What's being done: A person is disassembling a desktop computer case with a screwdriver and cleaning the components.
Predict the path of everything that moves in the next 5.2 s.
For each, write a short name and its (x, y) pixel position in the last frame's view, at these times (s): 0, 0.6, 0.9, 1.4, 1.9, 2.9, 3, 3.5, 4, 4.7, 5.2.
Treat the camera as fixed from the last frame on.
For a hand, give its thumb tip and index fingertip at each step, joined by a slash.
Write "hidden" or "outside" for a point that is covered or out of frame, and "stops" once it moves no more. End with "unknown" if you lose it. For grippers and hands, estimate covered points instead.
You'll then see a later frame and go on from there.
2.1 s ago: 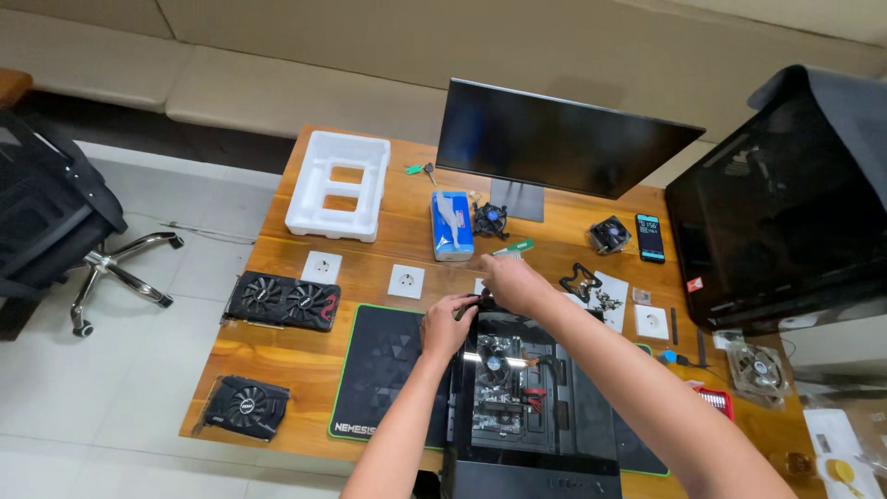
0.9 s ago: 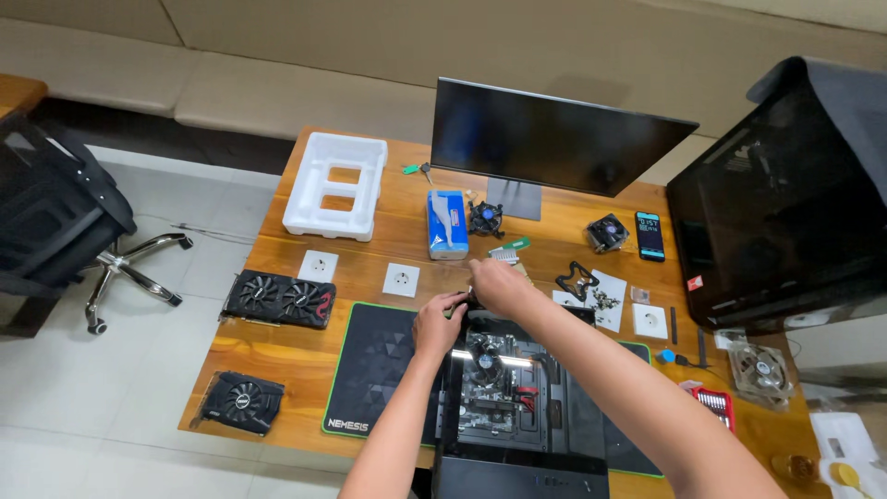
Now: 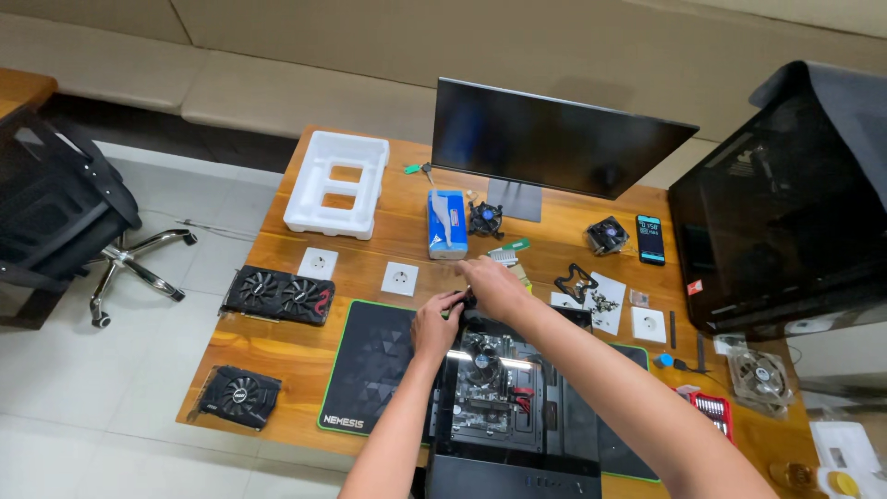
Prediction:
red and black screwdriver: (459, 302) (461, 301) (461, 302) (460, 301) (461, 301) (461, 299) (460, 300) (460, 302) (462, 299) (484, 301) (588, 409)
right hand: (481, 295)/(462, 277) (468, 292)/(462, 275) (470, 283)/(476, 278) (469, 283)/(476, 278) (478, 295)/(471, 288) (474, 289)/(475, 288) (473, 289)/(471, 286) (472, 295)/(473, 285) (477, 296)/(475, 290) (500, 302)/(497, 297) (593, 397)/(584, 384)

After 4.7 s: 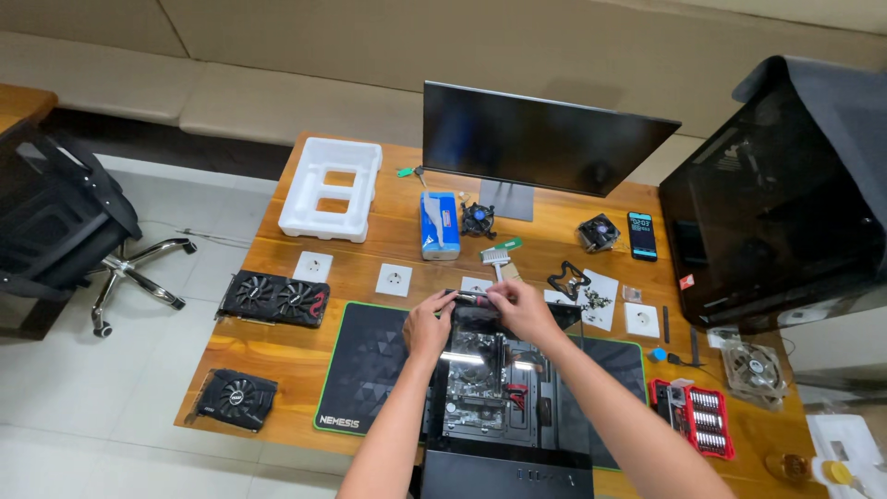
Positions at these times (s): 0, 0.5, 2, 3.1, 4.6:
red and black screwdriver: (474, 298) (578, 402) (582, 399) hidden (593, 396)
left hand: (452, 305)/(457, 293) (452, 305)/(450, 293) (456, 402)/(441, 384) (446, 414)/(432, 388) (457, 410)/(442, 383)
right hand: (489, 298)/(487, 294) (585, 391)/(576, 378) (599, 398)/(602, 401) (450, 298)/(460, 295) (680, 433)/(684, 430)

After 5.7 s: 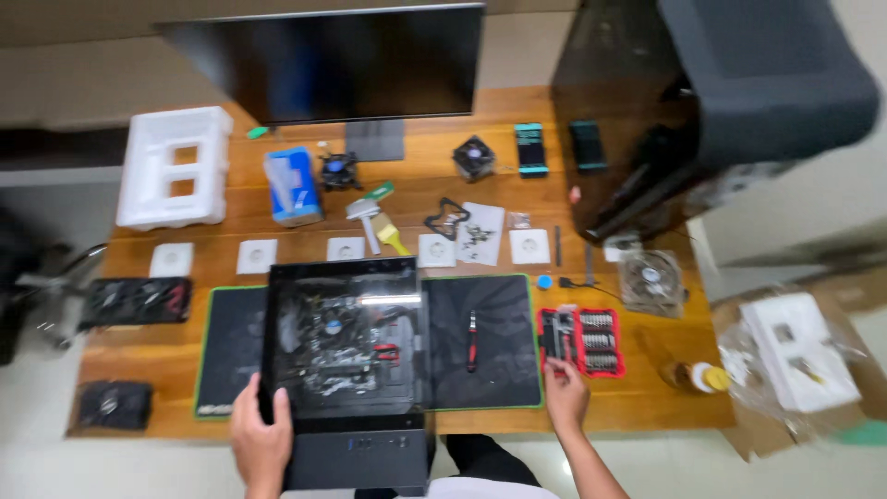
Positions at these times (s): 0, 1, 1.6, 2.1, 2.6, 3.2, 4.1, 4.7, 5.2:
glass side panel with black border: (344, 342) (344, 342) (348, 341) (346, 343) (341, 343) (339, 338) (311, 339) (331, 348) (331, 363)
left hand: (279, 394)/(254, 376) (276, 400)/(256, 379) (274, 389)/(264, 367) (263, 393)/(261, 368) (250, 383)/(255, 371) (233, 373)/(268, 368) (187, 380)/(230, 372) (214, 385)/(244, 396) (214, 429)/(246, 431)
right hand: (548, 366)/(548, 363) (381, 391)/(374, 371) (345, 409)/(359, 363) (386, 378)/(423, 340) (380, 379)/(420, 338) (382, 369)/(422, 330) (371, 352)/(376, 323) (390, 365)/(397, 333) (392, 358)/(393, 333)

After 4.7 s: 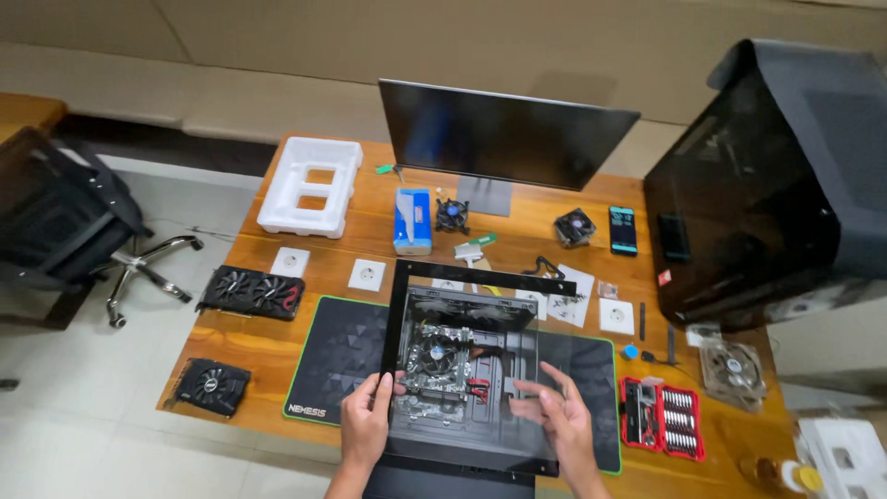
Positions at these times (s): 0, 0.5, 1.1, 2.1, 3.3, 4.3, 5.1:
glass side panel with black border: (475, 367) (471, 383) (445, 407) (378, 410) (279, 342) (303, 329) (297, 326)
white tissue: (406, 213) (406, 213) (406, 213) (406, 213) (407, 208) (279, 217) (288, 235)
left hand: (386, 377)/(402, 394) (383, 417)/(401, 427) (354, 436)/(364, 430) (249, 444)/(296, 421) (192, 395)/(233, 386) (221, 338)/(266, 341) (218, 334)/(260, 333)
right hand: (544, 392)/(541, 365) (537, 388)/(528, 366) (512, 419)/(508, 387) (469, 427)/(462, 397) (416, 218)/(417, 225) (242, 269)/(272, 223) (246, 273)/(280, 221)

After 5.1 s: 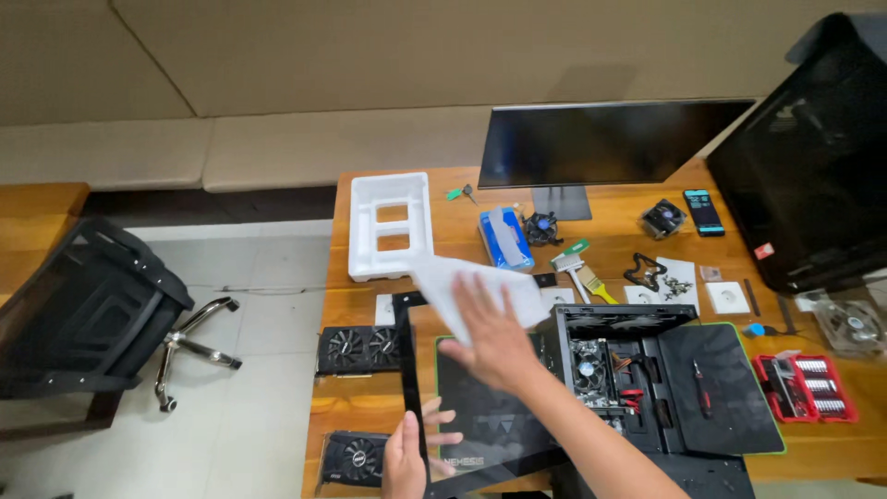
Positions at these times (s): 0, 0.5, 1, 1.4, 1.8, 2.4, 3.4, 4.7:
glass side panel with black border: (485, 385) (480, 376) (481, 356) (486, 356) (488, 355) (484, 363) (456, 302) (379, 378)
white tissue: (474, 294) (512, 284) (459, 355) (520, 303) (458, 330) (508, 289) (522, 384) (409, 414)
left hand: (409, 413)/(436, 400) (405, 404)/(433, 391) (408, 387)/(434, 391) (417, 379)/(444, 369) (421, 380)/(448, 385) (414, 383)/(440, 373) (399, 343)/(371, 323) (328, 417)/(376, 357)
right hand: (437, 343)/(452, 279) (470, 334)/(498, 282) (429, 426)/(439, 360) (490, 300)/(510, 258) (426, 338)/(431, 289) (484, 284)/(492, 255) (512, 388)/(512, 381) (411, 400)/(413, 347)

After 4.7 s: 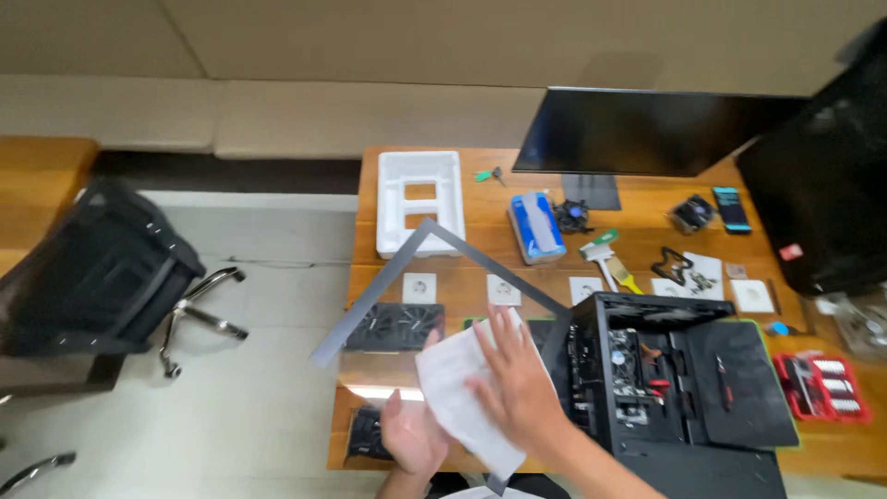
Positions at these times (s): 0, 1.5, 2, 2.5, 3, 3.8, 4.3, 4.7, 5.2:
glass side panel with black border: (443, 353) (453, 360) (458, 330) (509, 299) (517, 309) (436, 228) (422, 209) (417, 209) (414, 202)
white tissue: (474, 391) (559, 316) (499, 383) (532, 349) (558, 358) (492, 258) (476, 235) (476, 244) (494, 290)
left hand: (395, 390)/(436, 332) (386, 390)/(434, 345) (416, 354)/(448, 317) (505, 307)/(488, 296) (443, 337)/(424, 325) (385, 246)/(371, 233) (376, 226)/(365, 214) (373, 224)/(362, 212) (370, 232)/(363, 221)
right hand: (468, 378)/(473, 325) (576, 290)/(574, 262) (467, 426)/(470, 364) (528, 346)/(521, 335) (561, 344)/(553, 333) (472, 255)/(489, 249) (460, 236)/(474, 233) (463, 235)/(470, 235) (500, 274)/(507, 273)

